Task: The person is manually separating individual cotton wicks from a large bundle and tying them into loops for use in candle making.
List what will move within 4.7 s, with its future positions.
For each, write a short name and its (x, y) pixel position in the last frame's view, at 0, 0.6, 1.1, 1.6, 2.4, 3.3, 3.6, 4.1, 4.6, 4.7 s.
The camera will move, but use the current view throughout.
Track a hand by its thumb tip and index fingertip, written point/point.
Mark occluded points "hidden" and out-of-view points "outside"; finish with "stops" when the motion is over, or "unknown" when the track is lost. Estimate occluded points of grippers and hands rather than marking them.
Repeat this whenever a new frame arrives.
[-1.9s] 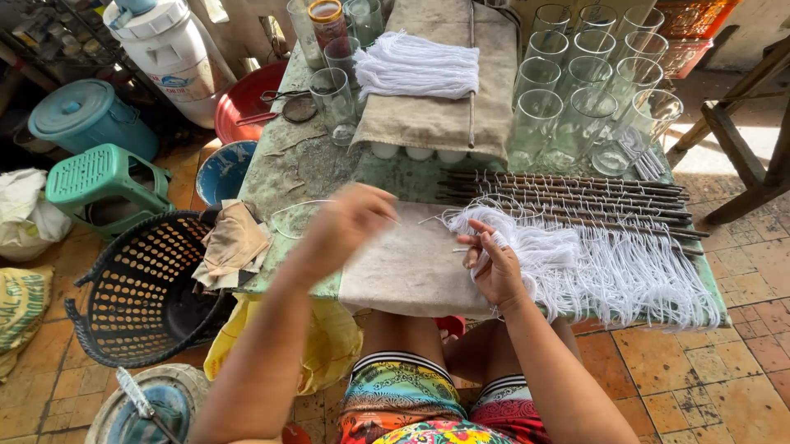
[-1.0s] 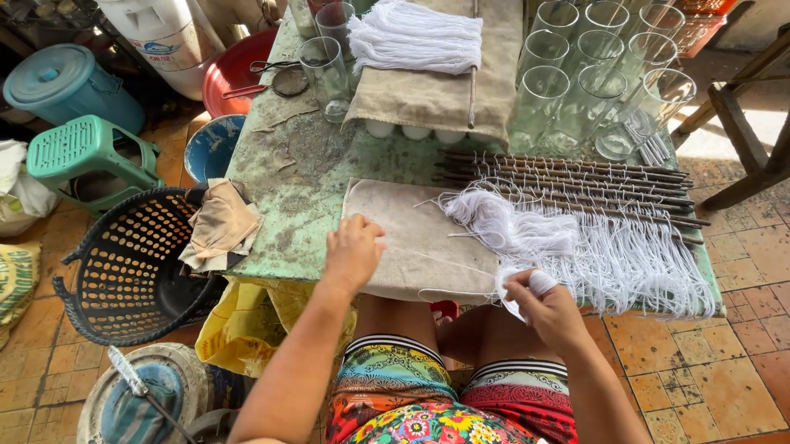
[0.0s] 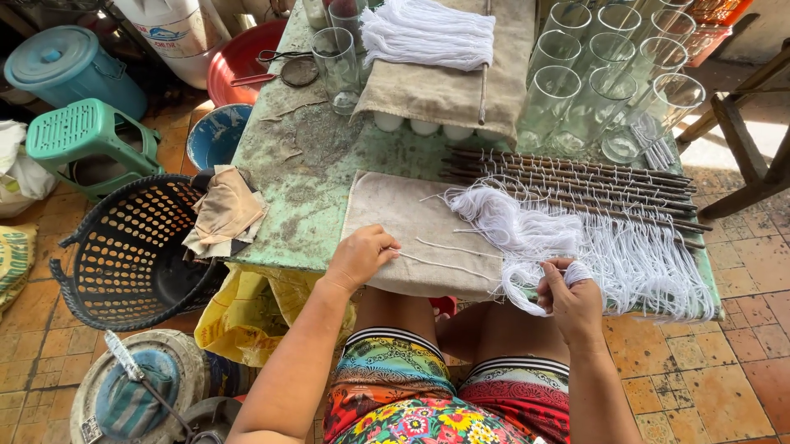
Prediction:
bunch of tied white wick loops: (538, 284) (538, 286) (614, 261) (498, 260) (475, 276) (499, 271) (480, 277) (576, 262) (481, 230) (482, 231)
single white cotton wick: (444, 264) (453, 259) (454, 221) (430, 244) (457, 247) (464, 251) (482, 256) hidden hidden hidden
single white cotton wick: hidden hidden hidden hidden hidden hidden hidden hidden (436, 181) (409, 169)
left hand: (397, 254)/(394, 252) (423, 242)/(415, 241) (391, 218)/(389, 218) (470, 248)/(477, 238) (464, 242)/(464, 243) (466, 255)/(465, 256) (472, 255)/(473, 254) (424, 212)/(424, 211) (412, 186)/(411, 189) (328, 134)/(343, 143)
right hand: (550, 266)/(541, 267) (543, 270)/(533, 279) (601, 236)/(599, 238) (465, 250)/(461, 248) (462, 250)/(458, 255) (472, 251)/(470, 252) (509, 246)/(502, 262) (644, 221)/(665, 195) (485, 207)/(467, 194) (491, 205)/(472, 192)

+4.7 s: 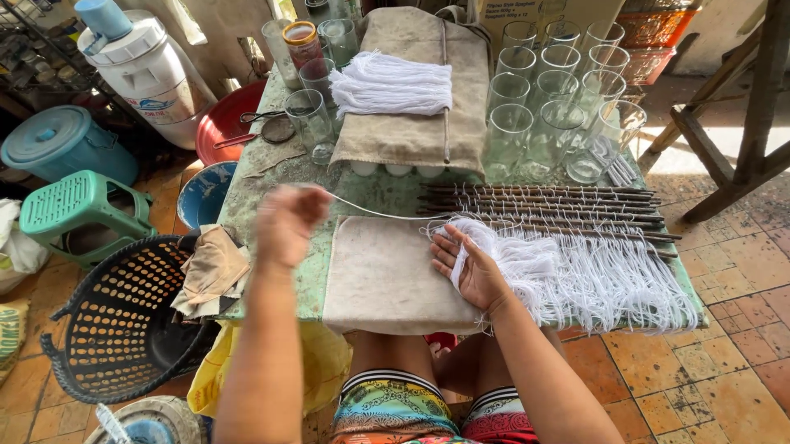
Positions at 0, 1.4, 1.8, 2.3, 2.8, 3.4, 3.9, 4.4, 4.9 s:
bunch of tied white wick loops: (460, 261) (499, 312) (491, 314) (549, 285) (478, 286) (453, 317) (479, 291) (481, 294) (468, 306)
single white cotton wick: (377, 213) (419, 282) (416, 290) (424, 265) (394, 287) (440, 291) (435, 289) (445, 281) (457, 295)
left hand: (297, 190)/(311, 196) (370, 261)/(365, 262) (363, 274)/(357, 274) (356, 263)/(353, 263) (444, 284)/(449, 274) (447, 295)/(445, 293) (444, 293)/(444, 289) (444, 285)/(443, 285) (456, 292)/(454, 285)
right hand: (465, 236)/(447, 225) (507, 306)/(503, 309) (488, 307)/(484, 310) (525, 273)/(523, 273) (451, 281)/(445, 275) (443, 290)/(430, 279) (450, 281)/(447, 280) (450, 282)/(450, 281) (457, 319)/(443, 302)

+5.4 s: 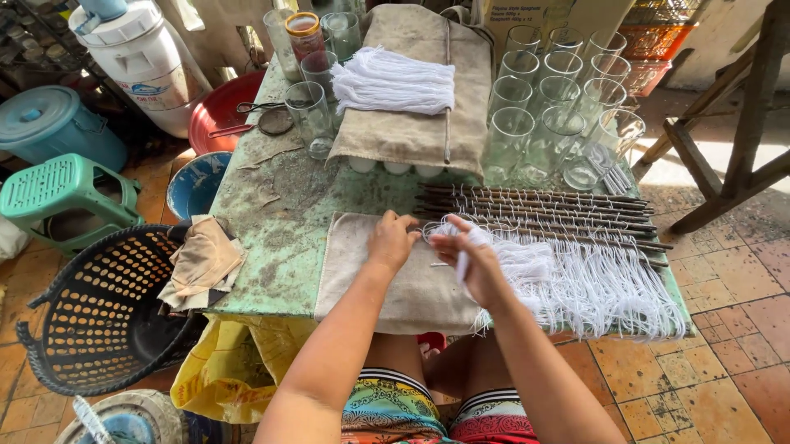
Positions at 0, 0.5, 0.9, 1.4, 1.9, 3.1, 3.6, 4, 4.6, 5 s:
bunch of tied white wick loops: (465, 257) (461, 262) (449, 278) (497, 305) (496, 310) (479, 291) (452, 337) (475, 303) (485, 300) (457, 313)
single white cotton wick: (422, 227) (252, 222) (340, 283) (412, 282) (416, 286) (391, 281) (388, 291) (454, 282) (456, 285) (450, 293)
left hand: (418, 234)/(414, 227) (199, 183)/(198, 194) (422, 283)/(415, 289) (352, 274)/(345, 279) (361, 286)/(356, 285) (454, 287)/(458, 270) (467, 310)/(466, 298) (449, 281)/(448, 277) (455, 290)/(454, 288) (456, 286)/(459, 282)
right hand: (458, 235)/(450, 213) (458, 241)/(451, 224) (415, 292)/(412, 272) (495, 278)/(491, 281) (503, 280)/(499, 284) (444, 286)/(442, 285) (445, 297)/(438, 298) (457, 290)/(456, 291) (460, 284)/(460, 284) (441, 329)/(441, 329)

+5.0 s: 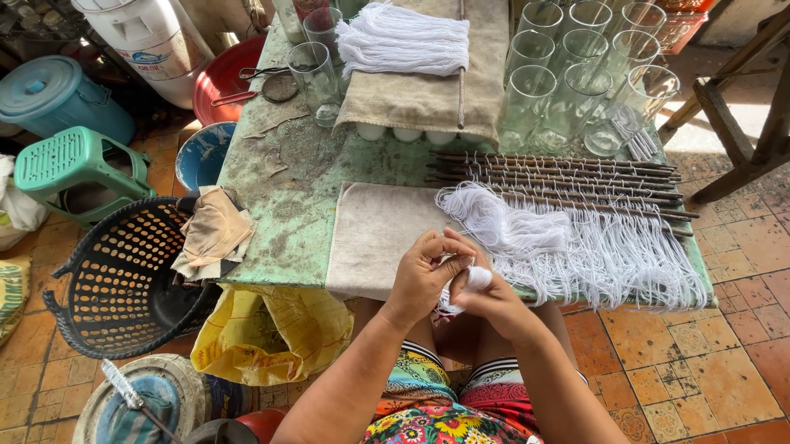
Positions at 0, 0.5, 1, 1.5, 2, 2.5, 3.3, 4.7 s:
bunch of tied white wick loops: (469, 281) (545, 247) (484, 231) (487, 232) (487, 230) (484, 233) (505, 268) (542, 257)
single white cotton wick: hidden hidden hidden (454, 186) (371, 167) (286, 181) (425, 249) (426, 229)
left hand: (467, 253)/(471, 249) (445, 197)/(442, 200) (423, 172)/(425, 170) (456, 181)/(448, 196) (313, 136)/(315, 136) (355, 195)/(357, 201) (376, 241)/(377, 240) (357, 226)/(351, 226)
right hand: (452, 297)/(452, 297) (548, 214)/(560, 170) (485, 207)/(488, 184) (487, 205)/(490, 182) (492, 204)/(490, 183) (464, 230)/(456, 214) (492, 256)/(491, 260) (521, 232)/(524, 232)

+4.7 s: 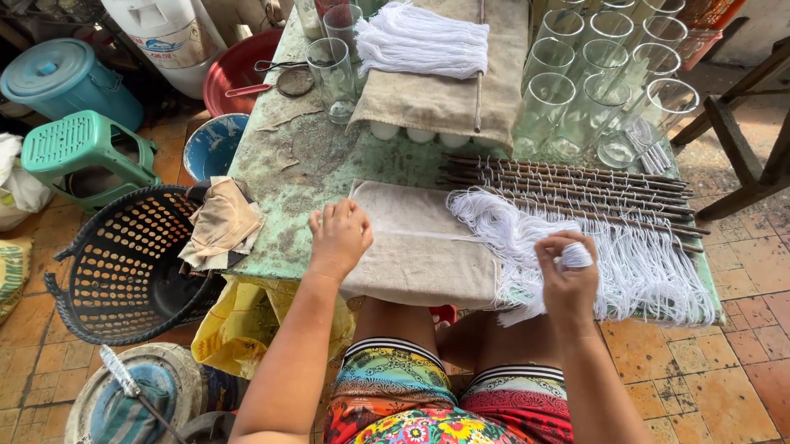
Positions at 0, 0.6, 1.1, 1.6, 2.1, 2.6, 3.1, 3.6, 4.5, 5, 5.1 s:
bunch of tied white wick loops: (555, 271) (511, 266) (475, 291) (500, 271) (495, 274) (568, 263) (504, 237) (505, 246) (509, 275) stops
single white cotton wick: (438, 236) (404, 262) (471, 246) (478, 248) (495, 253) hidden hidden hidden hidden hidden hidden
single white cotton wick: hidden hidden hidden hidden hidden hidden (478, 192) (333, 179) (423, 253) (422, 261) (423, 261)
left hand: (367, 228)/(361, 228) (476, 260)/(476, 256) (468, 246)/(466, 243) (478, 250)/(476, 249) (494, 256)/(493, 250) (477, 241)/(479, 245) (480, 193)/(466, 202) (229, 136)/(237, 140) (350, 227)/(346, 220) (361, 262)/(356, 263) (367, 257)/(361, 257)
right hand: (536, 244)/(538, 245) (478, 259)/(477, 258) (477, 253)/(477, 253) (481, 248)/(483, 243) (520, 244)/(512, 257) (647, 219)/(650, 184) (504, 211)/(499, 196) (505, 221)/(503, 204) (518, 243)/(512, 244) stops

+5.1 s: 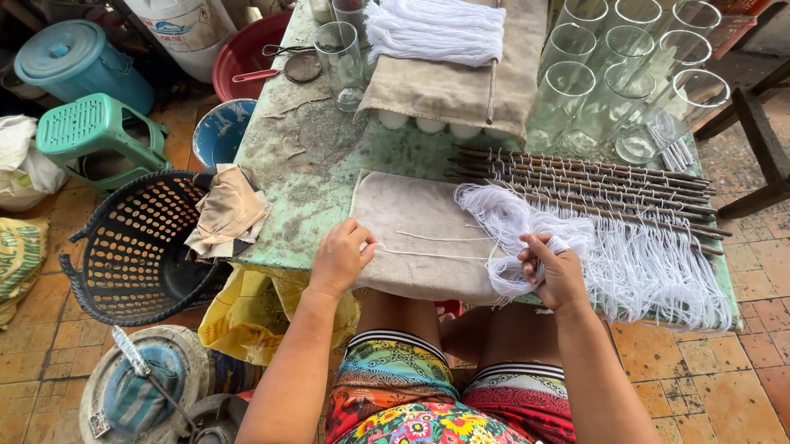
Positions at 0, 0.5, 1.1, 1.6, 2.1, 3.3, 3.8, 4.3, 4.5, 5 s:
bunch of tied white wick loops: (516, 269) (519, 269) (519, 252) (517, 257) (484, 275) (500, 264) (539, 270) (518, 228) (498, 235) (501, 235)
single white cotton wick: (432, 252) (432, 245) (438, 256) (446, 246) (436, 251) (486, 247) hidden hidden hidden hidden
single white cotton wick: hidden hidden hidden hidden hidden hidden hidden (471, 189) (471, 181) (268, 169)
left hand: (375, 247)/(370, 246) (402, 232)/(395, 233) (442, 225)/(452, 223) (478, 246)/(476, 245) (488, 253)/(487, 252) (479, 245)/(480, 242) (493, 254)/(492, 255) (471, 191)/(465, 190) (472, 181)/(469, 179) (354, 179)/(355, 185)
right hand: (530, 237)/(524, 237) (545, 237)/(537, 241) (479, 250)/(480, 248) (477, 246)/(478, 243) (481, 252)/(469, 254) (503, 240)/(496, 250) (517, 268)/(503, 263) (510, 201)/(495, 197) (495, 205)/(479, 205) (481, 218)/(479, 206)

